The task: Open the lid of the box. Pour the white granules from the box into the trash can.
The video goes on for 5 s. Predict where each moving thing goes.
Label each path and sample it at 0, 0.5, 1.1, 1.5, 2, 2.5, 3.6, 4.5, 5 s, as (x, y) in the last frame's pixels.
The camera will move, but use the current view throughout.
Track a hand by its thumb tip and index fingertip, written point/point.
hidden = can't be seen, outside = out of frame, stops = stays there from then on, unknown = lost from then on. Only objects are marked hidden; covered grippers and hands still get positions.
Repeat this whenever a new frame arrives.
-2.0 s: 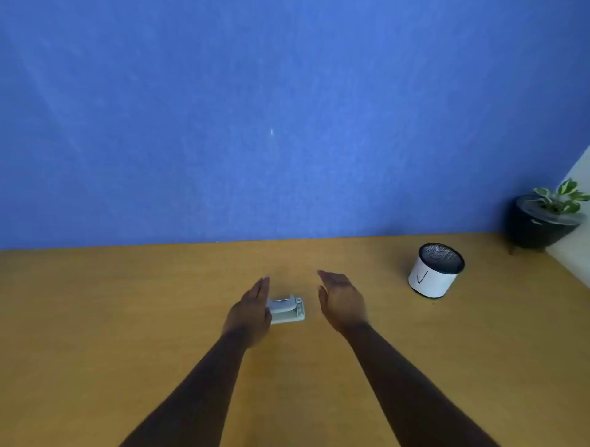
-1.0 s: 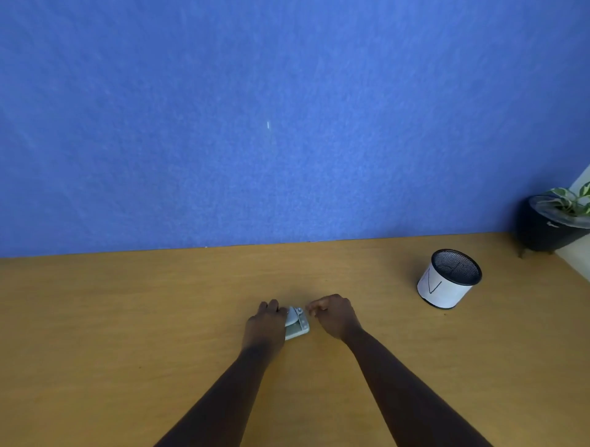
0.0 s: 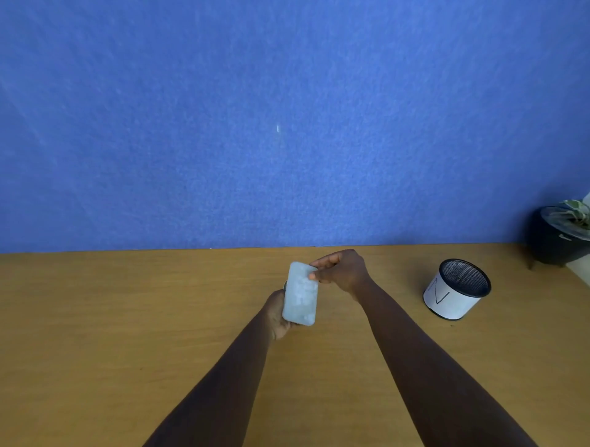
grey hole punch (box): (300, 295) (302, 290) (309, 293) (293, 289) (266, 272) (267, 272) (355, 263) (509, 277) (501, 269)
translucent plastic lid: (301, 293) (303, 288) (310, 290) (305, 281) (324, 276) (323, 320) (337, 326) stops
left hand: (297, 290)/(307, 295) (299, 289)/(309, 291) (305, 295)/(314, 297) (294, 292)/(301, 291) (261, 275)/(271, 272) (261, 274)/(272, 271) (349, 265)/(364, 263) (438, 303)/(450, 272) (438, 298)/(449, 273)
right hand: (309, 278)/(313, 268) (308, 267)/(312, 257) (304, 268)/(304, 257) (301, 250)/(299, 244) (342, 269)/(339, 264) (345, 346)/(338, 335) (347, 278)/(359, 266) (504, 292)/(517, 276) (503, 289)/(511, 267)

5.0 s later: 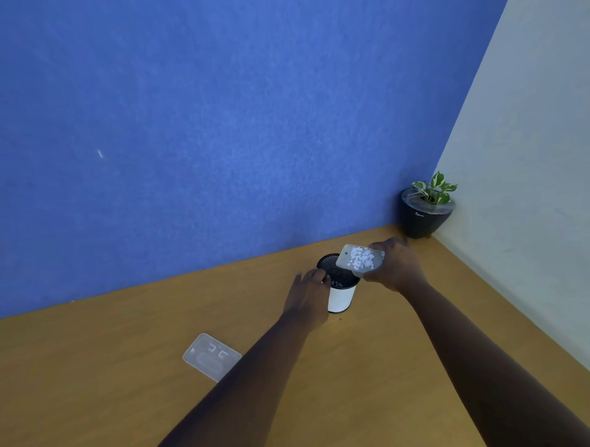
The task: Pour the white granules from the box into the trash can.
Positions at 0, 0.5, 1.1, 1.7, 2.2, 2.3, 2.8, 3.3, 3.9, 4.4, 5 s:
grey hole punch (box): (360, 259) (352, 259) (340, 263) (336, 267) (338, 269) (337, 269) (352, 258) (342, 270) (353, 259) (349, 257) (348, 256)
left hand: (317, 298)/(326, 271) (319, 300)/(329, 267) (318, 303)/(328, 270) (317, 302)/(327, 273) (317, 301)/(326, 271) (317, 302)/(326, 272) (317, 303)/(327, 269) (318, 301)/(326, 274) (318, 302)/(327, 268) (323, 298)/(331, 257) (325, 287)/(335, 255)
right hand: (365, 277)/(371, 254) (359, 274)/(360, 247) (350, 265)/(344, 245) (362, 280)/(345, 260) (361, 287)/(349, 264) (362, 286)/(348, 264) (360, 277)/(369, 244) (367, 287)/(355, 264) (366, 281)/(365, 251) (368, 276)/(362, 248) (367, 274)/(361, 248)

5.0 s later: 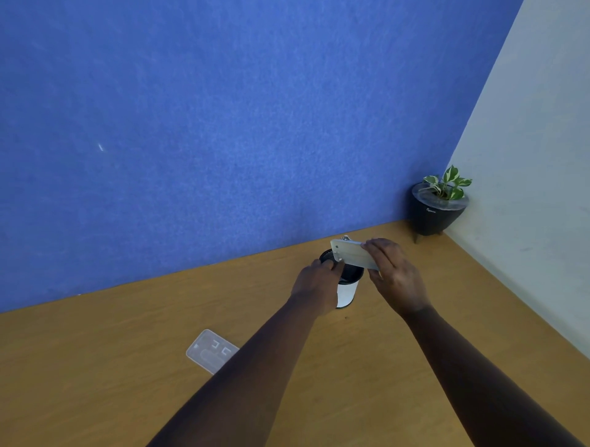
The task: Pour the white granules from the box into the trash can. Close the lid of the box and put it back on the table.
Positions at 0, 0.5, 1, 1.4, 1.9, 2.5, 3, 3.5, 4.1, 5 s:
grey hole punch (box): (355, 253) (354, 253) (355, 253) (354, 254) (357, 248) (274, 264) (183, 304) (153, 306) (157, 306) (167, 318)
translucent plastic lid: (215, 353) (215, 353) (215, 353) (215, 353) (215, 353) (215, 353) (215, 353) (208, 354) (224, 310) (175, 301)
left hand: (330, 285)/(341, 252) (329, 284)/(334, 258) (332, 284)/(335, 246) (330, 284)/(334, 248) (326, 276)/(334, 253) (239, 263)/(270, 258) (142, 298)/(174, 290) (120, 300)/(143, 293) (122, 302)/(148, 294) (139, 300)/(174, 300)
right hand: (374, 272)/(368, 246) (374, 268)/(367, 244) (371, 268)/(367, 243) (376, 270)/(368, 244) (366, 267)/(373, 234) (285, 284)/(291, 245) (227, 284)/(231, 266) (207, 377)/(226, 339) (231, 305)/(228, 307) (164, 317)/(188, 281)

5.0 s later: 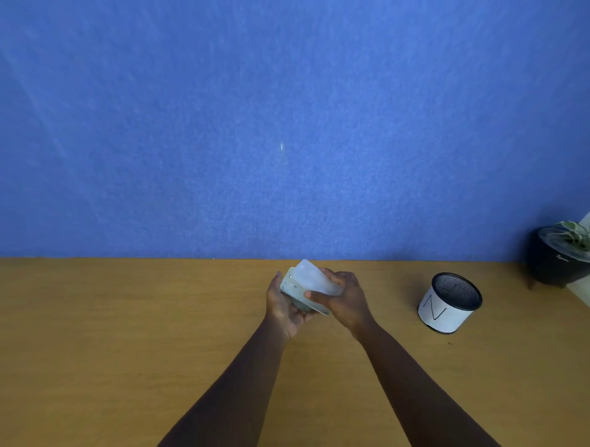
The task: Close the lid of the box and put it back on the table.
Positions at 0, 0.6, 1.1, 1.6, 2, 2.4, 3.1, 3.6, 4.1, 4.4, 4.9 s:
grey hole punch (box): (301, 293) (310, 289) (315, 290) (334, 306) (338, 292) (339, 286) (335, 292) (325, 293) (314, 287) (313, 294) (314, 320)
translucent plastic lid: (315, 280) (311, 286) (315, 288) (334, 307) (339, 292) (339, 286) (336, 292) (325, 293) (320, 294) hidden hidden
left hand: (282, 272)/(309, 280) (308, 275)/(317, 282) (311, 272)/(318, 276) (334, 282)/(340, 282) (334, 298)/(330, 303) (336, 297)/(335, 297) (319, 267)/(321, 279) (286, 266)/(309, 287) (298, 280)/(313, 286) (293, 281)/(300, 284) (297, 307)/(293, 308)
right hand: (305, 291)/(321, 267) (300, 302)/(314, 270) (335, 288)/(336, 291) (321, 272)/(321, 274) (338, 260)/(339, 263) (342, 254)/(342, 256) (337, 260)/(336, 263) (333, 270)/(333, 267) (340, 278)/(333, 271) (346, 285)/(336, 282) (342, 315)/(332, 308)

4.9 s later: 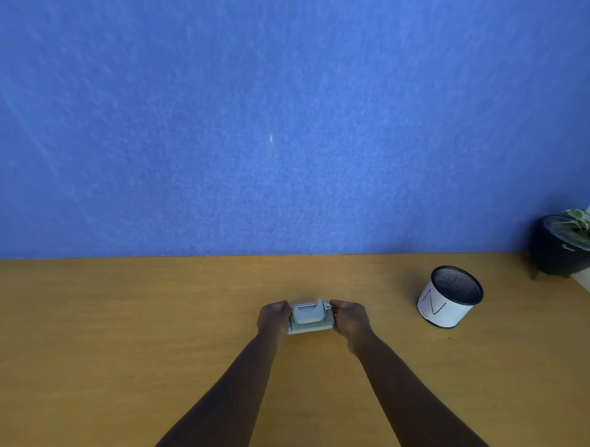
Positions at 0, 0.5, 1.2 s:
left hand: (292, 304)/(288, 305) (296, 298)/(292, 298) (282, 296)/(274, 292)

